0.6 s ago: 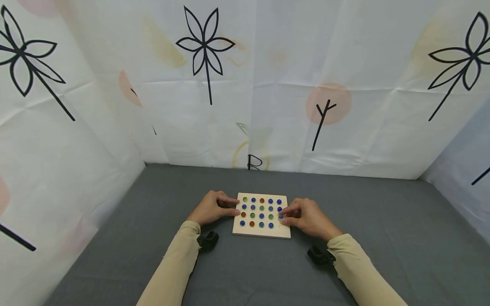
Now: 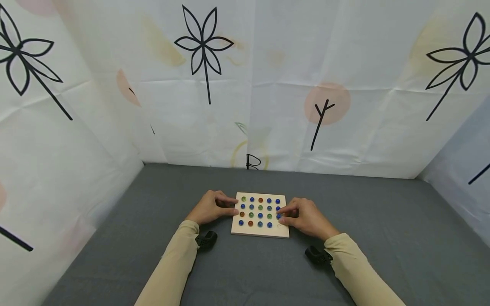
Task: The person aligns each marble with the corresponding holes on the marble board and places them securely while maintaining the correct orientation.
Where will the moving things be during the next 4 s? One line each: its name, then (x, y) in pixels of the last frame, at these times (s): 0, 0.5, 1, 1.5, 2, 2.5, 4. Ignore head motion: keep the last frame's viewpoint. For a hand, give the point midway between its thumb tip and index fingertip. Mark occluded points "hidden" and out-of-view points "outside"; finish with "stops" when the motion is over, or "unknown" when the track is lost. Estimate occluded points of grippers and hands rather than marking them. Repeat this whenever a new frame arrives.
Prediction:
right hand: (279, 219) (286, 213) (307, 205) (310, 214) (308, 215) (304, 214) unknown

